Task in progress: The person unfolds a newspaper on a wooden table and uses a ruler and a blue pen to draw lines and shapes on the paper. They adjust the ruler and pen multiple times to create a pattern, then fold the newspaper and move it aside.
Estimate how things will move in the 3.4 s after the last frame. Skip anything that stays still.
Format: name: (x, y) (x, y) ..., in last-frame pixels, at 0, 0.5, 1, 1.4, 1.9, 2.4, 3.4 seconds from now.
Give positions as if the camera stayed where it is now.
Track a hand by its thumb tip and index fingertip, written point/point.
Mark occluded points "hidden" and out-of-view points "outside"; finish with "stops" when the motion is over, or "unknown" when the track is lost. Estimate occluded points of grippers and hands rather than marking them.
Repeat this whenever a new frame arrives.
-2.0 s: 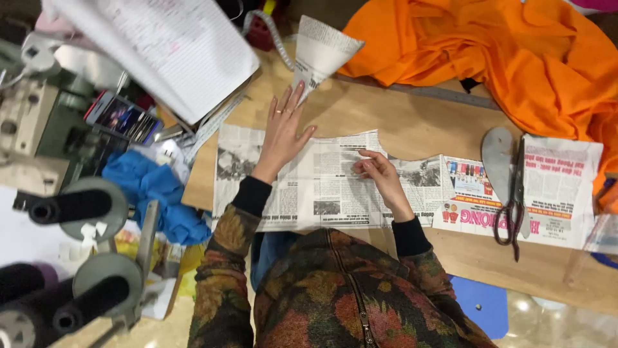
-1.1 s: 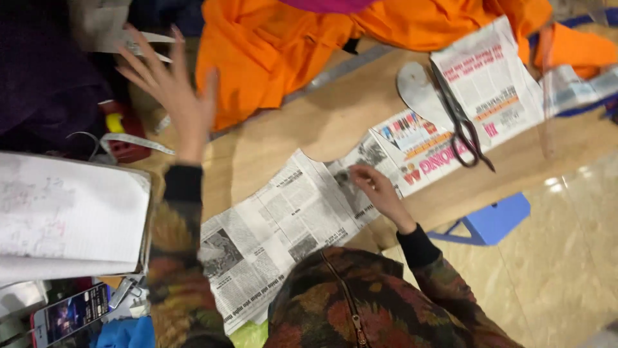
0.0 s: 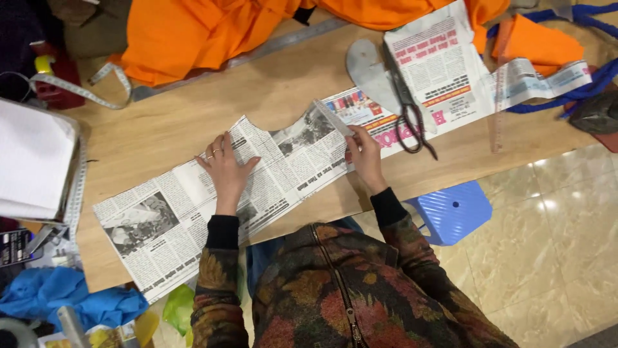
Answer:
shirt-shaped newspaper pattern: (237, 198) (299, 182) (329, 187) (287, 217) (270, 212) (256, 187) (264, 186)
left hand: (258, 162)/(227, 134) (305, 155)/(287, 126) (306, 161)/(301, 160) (231, 216)/(225, 217) (187, 189)/(181, 189) (157, 161)/(148, 156) (179, 184)/(152, 177)
right hand: (347, 139)/(347, 127) (419, 150)/(424, 149) (473, 159)/(473, 152) (385, 250)/(388, 232) (378, 167)/(379, 152) (327, 220)/(346, 199) (343, 223)/(343, 220)

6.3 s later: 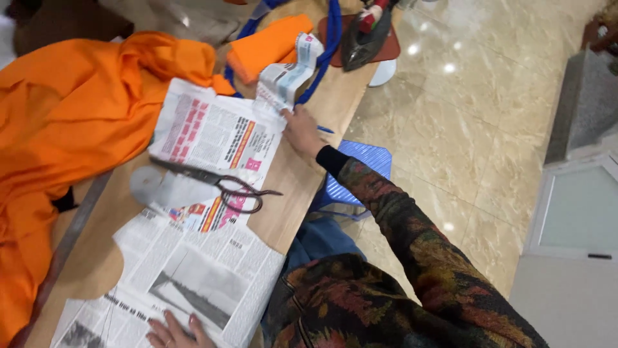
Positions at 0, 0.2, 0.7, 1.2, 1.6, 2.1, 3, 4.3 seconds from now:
clear plastic ruler with red markings: (253, 95) (253, 97) (225, 146) outside outside outside outside outside
blue pen: (325, 130) (325, 130) (292, 175) (218, 245) (164, 230) (148, 284) (187, 265) (169, 267)
left hand: (192, 317)/(165, 314) (192, 317)/(165, 312) (204, 308)/(174, 304) (183, 319)/(164, 314) outside outside outside outside
right hand: (286, 127)/(283, 112) (291, 124)/(297, 109) (282, 181)/(275, 163) (218, 265)/(202, 260) (171, 266)/(156, 261) (155, 334)/(141, 319) (188, 302)/(170, 301) (162, 309)/(143, 298)

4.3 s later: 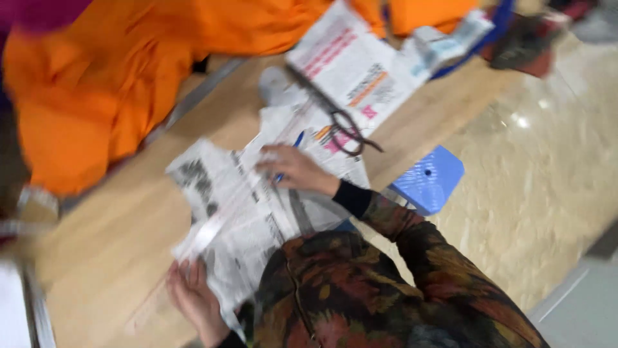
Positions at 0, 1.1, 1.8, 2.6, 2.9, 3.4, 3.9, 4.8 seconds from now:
clear plastic ruler with red markings: (212, 230) (200, 242) (190, 248) (174, 250) (174, 250) (169, 249) (169, 245) (182, 239)
blue pen: (292, 155) (245, 127) (242, 135) (251, 127) (251, 127) (251, 130) (241, 144) (217, 175)
left hand: (175, 272)/(174, 266) (170, 300)/(165, 299) (162, 298)/(152, 296) (139, 298)/(132, 297) (136, 299)/(129, 299) (128, 296)/(121, 294) (124, 292)/(118, 290) (139, 292)/(130, 291)
right hand: (270, 185)/(257, 169) (237, 130)/(241, 131) (234, 140)/(238, 140) (244, 129)/(247, 131) (243, 130)/(248, 130) (243, 132)/(247, 133) (234, 148)/(236, 148) (209, 181)/(210, 180)

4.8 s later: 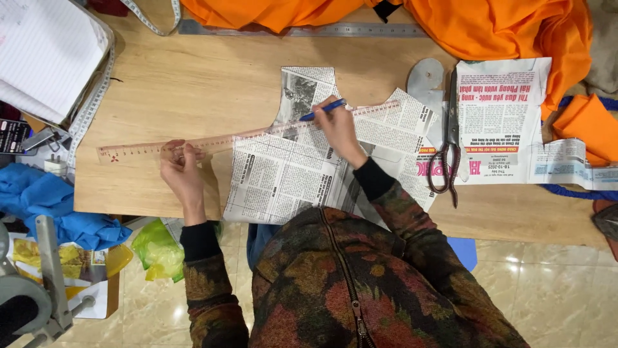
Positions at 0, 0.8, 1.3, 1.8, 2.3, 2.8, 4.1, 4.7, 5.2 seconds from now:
clear plastic ruler with red markings: (251, 135) (253, 136) (254, 141) (270, 151) (260, 136) (262, 136) (259, 132) (261, 135) (263, 137)
blue pen: (323, 110) (295, 114) (306, 106) (397, 98) (392, 99) (395, 98) (356, 106) (353, 102) (327, 107)
left hand: (188, 146)/(184, 140) (191, 152)/(189, 151) (193, 156)/(191, 156) (210, 167)/(204, 160) (200, 143)/(193, 138) (201, 142)/(194, 140) (204, 136)/(194, 132) (205, 144)/(196, 141) (203, 149)/(203, 152)
right hand: (314, 110)/(314, 110) (286, 116)/(288, 116) (293, 110)/(291, 107) (393, 95)/(391, 95) (389, 94)/(385, 97) (386, 94)/(387, 94) (344, 105)/(348, 105) (343, 101)/(346, 103) (315, 109)/(319, 108)

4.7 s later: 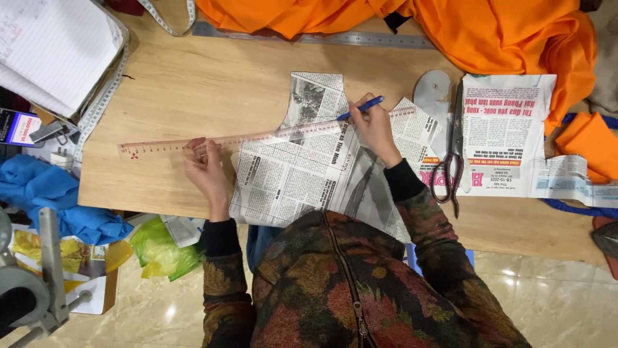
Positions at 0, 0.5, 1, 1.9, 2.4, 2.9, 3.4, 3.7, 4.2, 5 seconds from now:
clear plastic ruler with red markings: (267, 136) (269, 139) (269, 141) (270, 139) (268, 144) (272, 159) (285, 154) (279, 154) (280, 143) (277, 137)
blue pen: (360, 108) (334, 112) (317, 115) (291, 125) (317, 118) (424, 114) (398, 111) (394, 107) (388, 106) (389, 106)
left hand: (211, 143)/(204, 140) (209, 149)/(209, 151) (216, 154)/(212, 159) (216, 157)/(213, 162) (214, 157)/(212, 160) (211, 168)/(210, 170) (233, 165)/(228, 161) (227, 163)/(220, 159) (230, 153)/(224, 150) (229, 143)/(222, 141)
right hand: (350, 107)/(353, 109) (323, 114)/(326, 113) (308, 117)/(310, 116) (281, 127)/(284, 127) (304, 120)/(303, 119) (422, 107)/(419, 108) (383, 111)/(388, 107) (384, 106)/(386, 104) (377, 107)/(381, 106) (378, 107)/(382, 107)

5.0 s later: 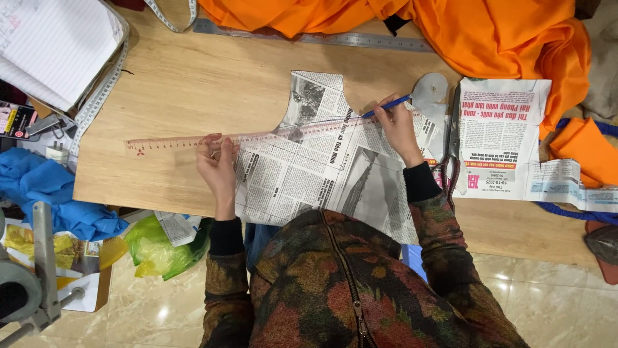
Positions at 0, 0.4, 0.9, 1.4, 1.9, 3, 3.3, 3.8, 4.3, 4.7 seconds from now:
clear plastic ruler with red markings: (274, 134) (276, 134) (276, 135) (277, 137) (276, 140) (276, 141) (277, 140) (276, 141) (300, 177) (295, 165)
blue pen: (386, 106) (377, 107) (370, 107) (347, 111) (333, 113) (299, 123) (290, 126) (304, 160) (377, 192) (371, 186)
left hand: (227, 139)/(220, 137) (227, 140)/(219, 137) (227, 141)/(220, 138) (227, 143)/(224, 148) (228, 154)/(225, 161) (229, 152)/(225, 158) (232, 152)/(226, 160) (232, 155)/(228, 158) (248, 188)/(248, 187) (244, 169)/(240, 168)
right hand: (376, 107)/(379, 107) (365, 110)/(368, 108) (360, 110)/(363, 107) (333, 113)/(337, 111) (320, 117)/(322, 116) (286, 129)/(289, 128) (278, 132)/(282, 131) (291, 161)/(285, 156) (364, 192)/(366, 184) (357, 183)/(363, 177)

